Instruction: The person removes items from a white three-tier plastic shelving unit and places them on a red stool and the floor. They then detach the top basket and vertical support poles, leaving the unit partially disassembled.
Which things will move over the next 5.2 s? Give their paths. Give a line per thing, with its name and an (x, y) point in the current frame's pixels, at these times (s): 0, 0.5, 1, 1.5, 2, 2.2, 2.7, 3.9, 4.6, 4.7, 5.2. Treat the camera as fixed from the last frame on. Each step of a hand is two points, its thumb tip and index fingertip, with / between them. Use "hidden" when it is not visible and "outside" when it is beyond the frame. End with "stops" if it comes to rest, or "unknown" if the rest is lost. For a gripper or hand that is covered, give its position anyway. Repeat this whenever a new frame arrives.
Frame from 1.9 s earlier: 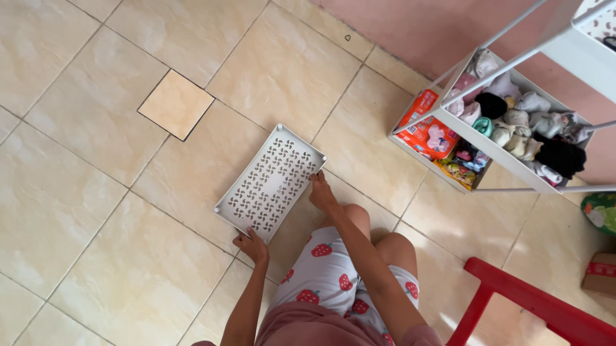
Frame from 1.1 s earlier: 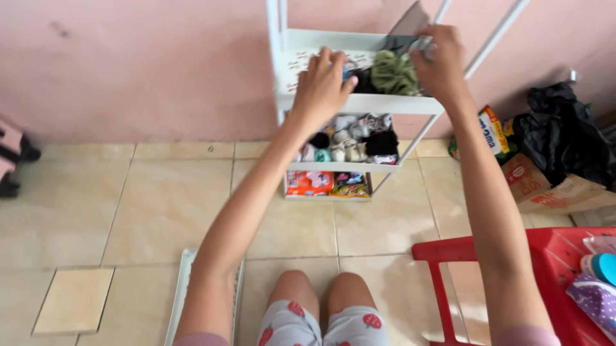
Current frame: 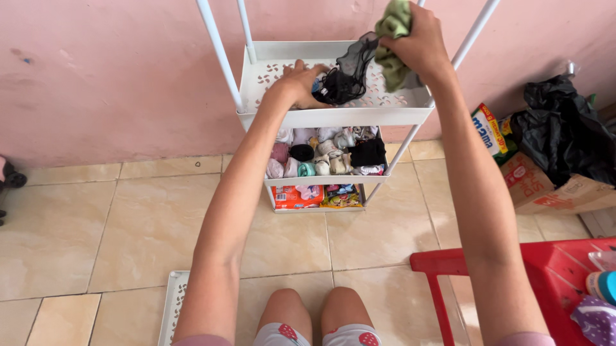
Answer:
bunch of green and black scrunchies: (368, 65) (344, 72) (460, 105) outside outside outside outside hidden hidden hidden hidden
white support pole: (219, 53) (219, 53) (219, 53) (219, 53) (219, 53) (219, 53) (219, 53) (219, 53) (237, 35) (239, 34) (238, 45)
left hand: (329, 116)/(326, 69) (326, 80)/(330, 60) (399, 102)/(411, 47) outside outside outside outside (232, 161)/(234, 158) (268, 109)/(268, 115) (266, 112)/(259, 102) (266, 123)/(259, 109)
right hand: (377, 39)/(389, 22) (344, 89)/(350, 72) (449, 112)/(467, 77) outside outside outside outside (449, 261)/(450, 252) (241, 71)/(237, 79) (242, 72)/(241, 84) (238, 73)/(246, 98)

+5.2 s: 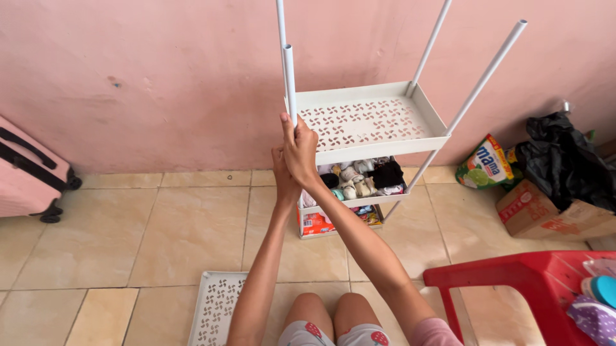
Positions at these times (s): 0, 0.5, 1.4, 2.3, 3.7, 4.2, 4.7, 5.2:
white support pole: (291, 96) (292, 90) (370, 78) (415, 120) (211, 240) (201, 330) (216, 330) (229, 326)
white support pole: (486, 78) (486, 78) (486, 78) (466, 58) (271, 213) (232, 330) stops
left hand: (303, 154)/(296, 142) (308, 157)/(303, 149) (307, 147)/(289, 138) (398, 136)/(404, 125) (208, 252)/(210, 236) outside/(206, 342) (217, 343)/(215, 336) (218, 340)/(213, 335)
right hand: (285, 115)/(290, 135) (296, 104)/(301, 133) (377, 86)/(355, 108) (451, 87)/(438, 98) (275, 224)/(274, 225) (234, 335)/(239, 326) (238, 342)/(247, 318) (242, 342)/(249, 315)

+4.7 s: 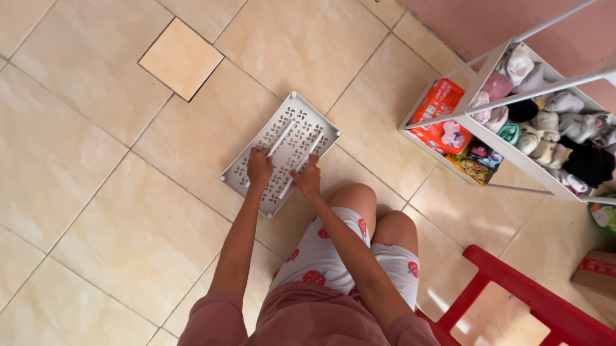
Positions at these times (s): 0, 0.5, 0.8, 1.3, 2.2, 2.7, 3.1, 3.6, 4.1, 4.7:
white support pole: (276, 146) (286, 152) (286, 135) stops
white support pole: (302, 163) (301, 159) (312, 137) stops
left hand: (270, 157)/(271, 150) (271, 155)/(269, 147) (273, 153)/(273, 145) (492, 33)/(490, 29) outside outside outside outside outside outside
right hand: (292, 172)/(309, 157) (295, 174)/(312, 156) (298, 173)/(306, 158) outside outside outside outside outside outside outside

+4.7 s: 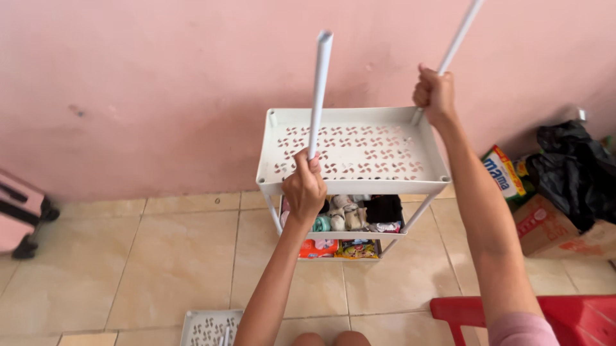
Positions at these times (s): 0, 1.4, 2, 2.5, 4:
white support pole: (319, 101) (217, 163) outside outside outside
white support pole: (454, 46) (421, 179) outside outside outside
left hand: (314, 156)/(313, 152) (246, 247)/(253, 246) outside outside (286, 322)/(284, 314)
right hand: (422, 66)/(437, 85) (388, 203)/(372, 203) outside outside (343, 280)/(341, 277)

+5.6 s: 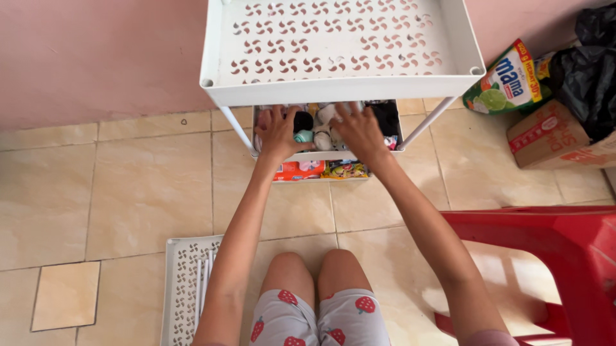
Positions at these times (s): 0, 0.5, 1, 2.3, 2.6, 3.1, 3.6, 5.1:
cream rolled socks bundle: (330, 140) (338, 127) (319, 217) (320, 227) stops
black rolled socks: (303, 121) (303, 121) (303, 121) (304, 120) (303, 123) (299, 166) (294, 221) (292, 222)
white rolled socks: (326, 115) (326, 115) (326, 115) (327, 117) (324, 119) (345, 163) (349, 214) (341, 224)
left hand: (313, 149)/(298, 111) (308, 132)/(319, 128) (311, 213)/(317, 202) (299, 120)/(302, 109) (296, 126)/(298, 113) (295, 172)/(291, 162) (293, 221)/(289, 217) (290, 135)/(287, 120)
right hand: (347, 128)/(338, 120) (344, 132)/(346, 126) (318, 146)/(329, 128) (332, 129)/(327, 111) (330, 124)/(328, 117) (357, 172)/(352, 165) (359, 219)/(358, 216) (298, 138)/(297, 123)

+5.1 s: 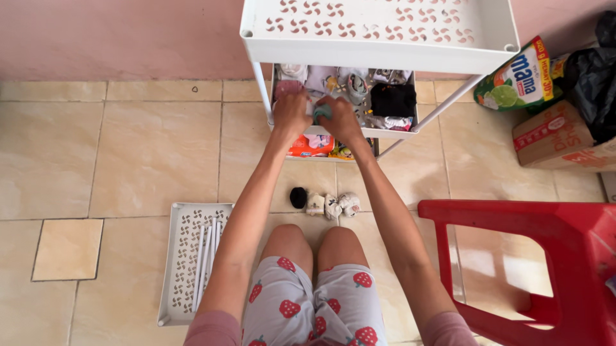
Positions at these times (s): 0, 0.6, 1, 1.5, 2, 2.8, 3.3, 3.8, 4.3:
mint green rolled socks: (321, 112) (360, 173) (371, 207) (369, 211) (365, 214) stops
pale pink and blue rolled socks: hidden (304, 176) (273, 204) (282, 206) (282, 215) stops
pale lavender rolled socks: (352, 74) (352, 74) (352, 74) (352, 74) (352, 74) (342, 130) (334, 174) (273, 201) (271, 213)
gray patterned rolled socks: (356, 87) (356, 87) (356, 87) (356, 87) (356, 87) (355, 142) (354, 184) (366, 210) (384, 223)
left hand: (308, 114)/(307, 98) (299, 180)/(293, 166) (277, 201)/(265, 195) (288, 198)/(273, 189) (289, 113)/(286, 95) (325, 90)/(331, 72) (339, 188)/(338, 160) (266, 200)/(266, 192) (273, 208)/(269, 204)
right hand: (319, 117)/(319, 101) (366, 184)/(365, 172) (369, 206)/(376, 201) (371, 210)/(375, 199) (389, 109)/(385, 88) (340, 78)/(339, 77) (339, 192)/(345, 158) (364, 214)/(366, 197) (381, 216)/(389, 210)

